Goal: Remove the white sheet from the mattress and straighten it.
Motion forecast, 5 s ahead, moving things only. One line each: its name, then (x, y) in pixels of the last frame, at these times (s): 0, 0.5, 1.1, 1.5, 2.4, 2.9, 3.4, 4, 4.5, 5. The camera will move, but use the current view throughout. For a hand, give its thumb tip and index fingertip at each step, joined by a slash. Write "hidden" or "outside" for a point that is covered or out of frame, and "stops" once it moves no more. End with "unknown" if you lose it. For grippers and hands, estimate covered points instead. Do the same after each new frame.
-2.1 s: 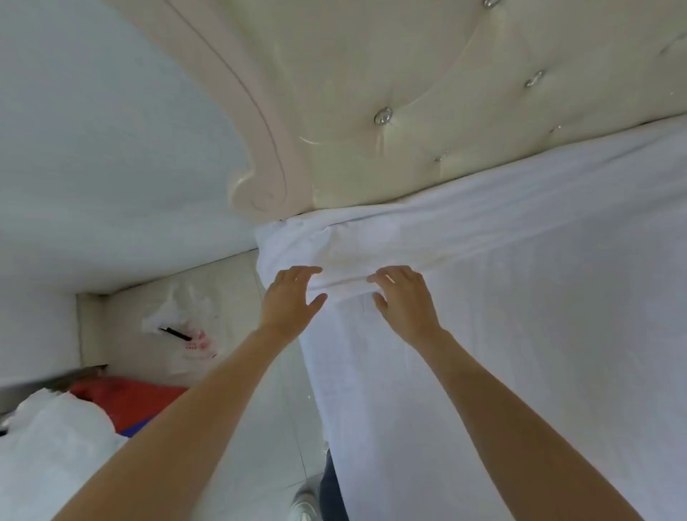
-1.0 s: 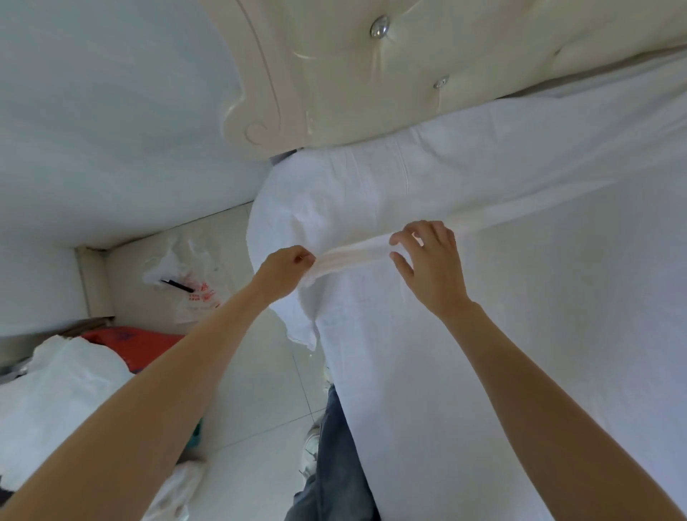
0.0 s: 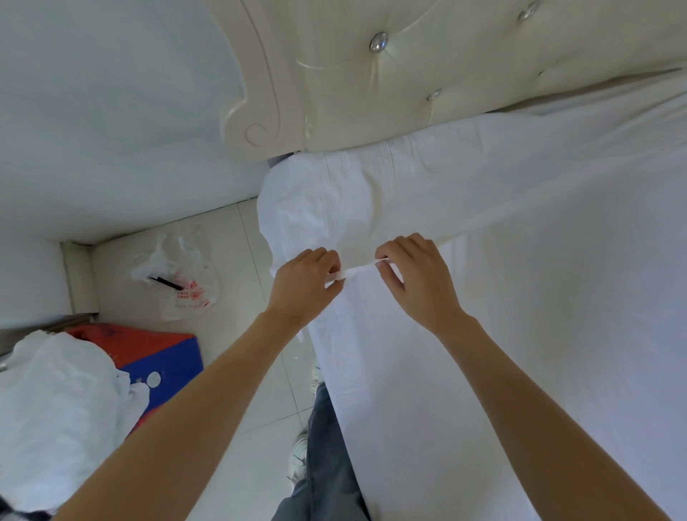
white bed sheet: (494, 269) (542, 321) (573, 450) outside outside outside outside outside outside outside
left hand: (331, 282)/(327, 280) (261, 408)/(270, 410) outside outside outside outside outside outside outside outside
right hand: (384, 257)/(383, 261) (459, 401)/(455, 405) outside outside outside outside outside outside outside outside

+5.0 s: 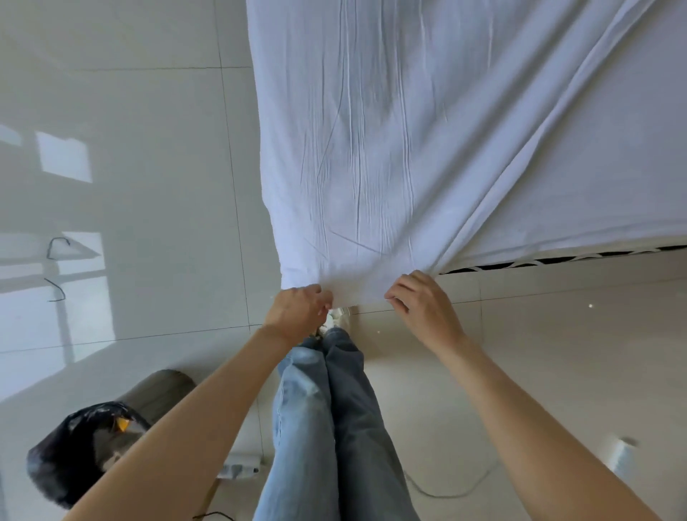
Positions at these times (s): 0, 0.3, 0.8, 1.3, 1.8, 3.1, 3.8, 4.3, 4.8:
white bed sheet: (451, 129) (481, 99) (481, 99) (501, 85) (501, 94) (568, 89) (624, 94) (541, 98) (541, 98)
left hand: (326, 306)/(328, 303) (388, 232)/(390, 228) (573, 147)/(557, 124) (592, 164)/(592, 159) (595, 252)/(597, 248) outside outside outside outside
right hand: (395, 299)/(391, 299) (469, 247)/(458, 237) (623, 116)/(609, 93) outside/(680, 107) (677, 244)/(673, 243) outside outside outside outside

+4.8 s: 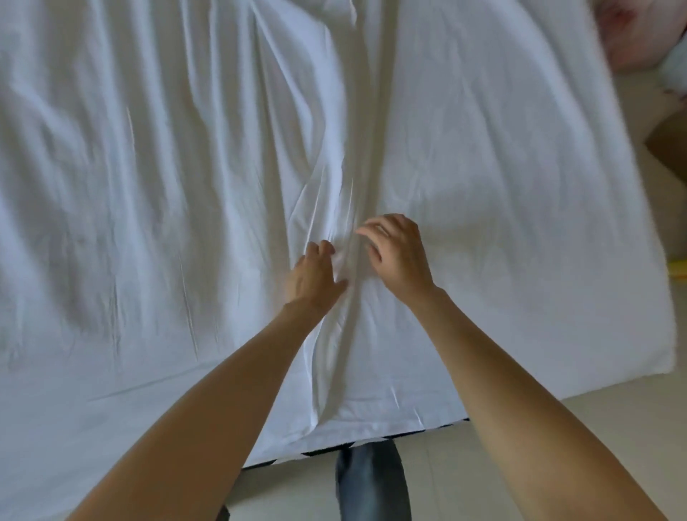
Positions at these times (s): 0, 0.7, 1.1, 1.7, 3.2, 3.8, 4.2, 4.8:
white bed sheet: (311, 204) (333, 195) (389, 263) (437, 262) (581, 109) (606, 177) (625, 213) (635, 236)
left hand: (344, 278)/(332, 255) (384, 278)/(381, 277) (489, 389)/(487, 384) (507, 376)/(510, 369) outside (672, 333)/(654, 290) outside/(676, 318) (650, 365)/(640, 346)
right hand: (378, 242)/(362, 231) (468, 227)/(461, 232) (585, 374)/(564, 357) (606, 377)/(587, 364) outside outside outside outside

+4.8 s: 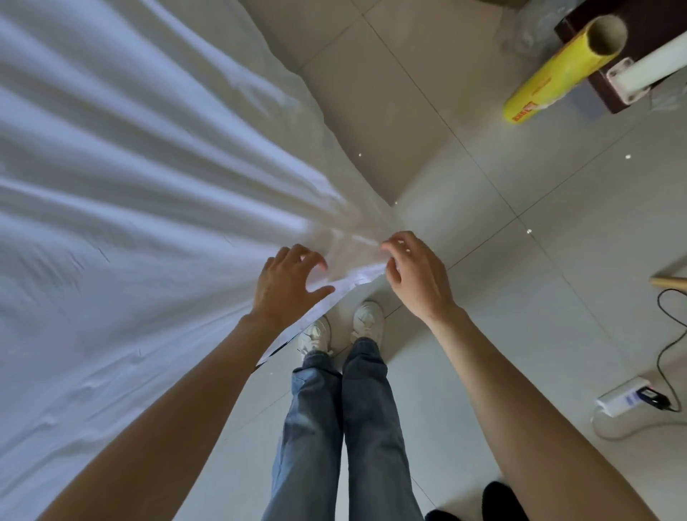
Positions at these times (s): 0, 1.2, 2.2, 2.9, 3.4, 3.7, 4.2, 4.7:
white bed sheet: (145, 204) (143, 238) (143, 238) outside outside outside outside outside
left hand: (330, 285)/(320, 269) outside outside outside outside outside outside outside
right hand: (393, 260)/(387, 249) outside outside outside outside outside outside outside

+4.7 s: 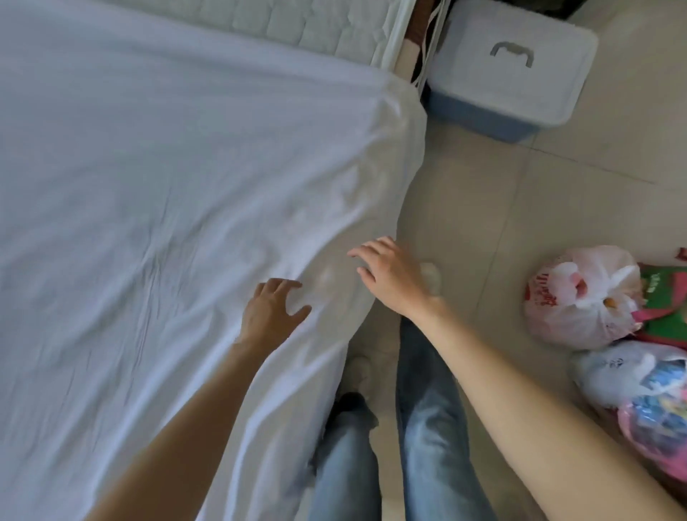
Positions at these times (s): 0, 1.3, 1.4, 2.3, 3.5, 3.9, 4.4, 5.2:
white bed sheet: (172, 236) (178, 473) (178, 466) (174, 507) outside outside (155, 291) (155, 291)
left hand: (308, 306)/(298, 285) (278, 462)/(287, 458) (269, 453)/(280, 446) outside/(293, 510) outside outside outside outside
right hand: (362, 265)/(353, 253) (297, 454)/(311, 438) (298, 452)/(303, 448) outside/(336, 520) outside outside outside outside

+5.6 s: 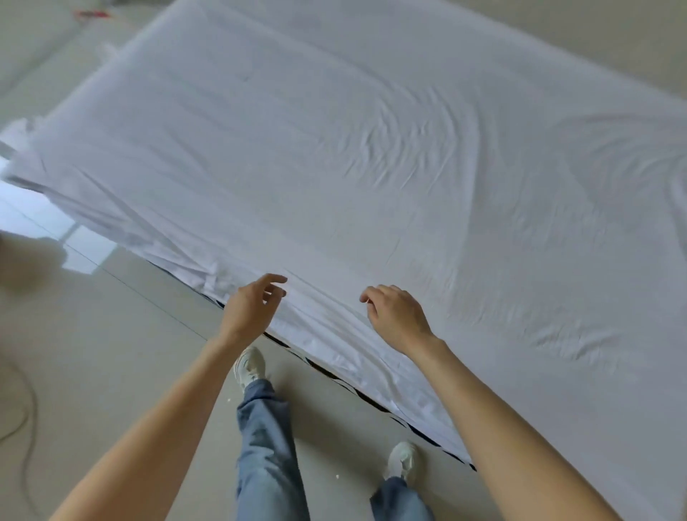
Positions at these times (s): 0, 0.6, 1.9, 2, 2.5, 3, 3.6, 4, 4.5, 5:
white bed sheet: (408, 204) (408, 204) (42, 52) (20, 38) (64, 43) (106, 58) (66, 33) (68, 30) (100, 47) (110, 64)
left hand: (278, 288)/(286, 278) (72, 183)/(82, 184) outside outside outside/(5, 92) (47, 98)/(58, 101) (12, 69)/(29, 60) (30, 86)/(44, 71) (27, 94)/(48, 84) (33, 102)/(52, 92)
right hand: (374, 298)/(364, 294) (158, 166)/(156, 165) outside outside (26, 98)/(38, 92) (64, 94)/(74, 93) (39, 62)/(40, 53) (19, 40)/(37, 51) (66, 68)/(67, 70) (80, 73)/(94, 71)

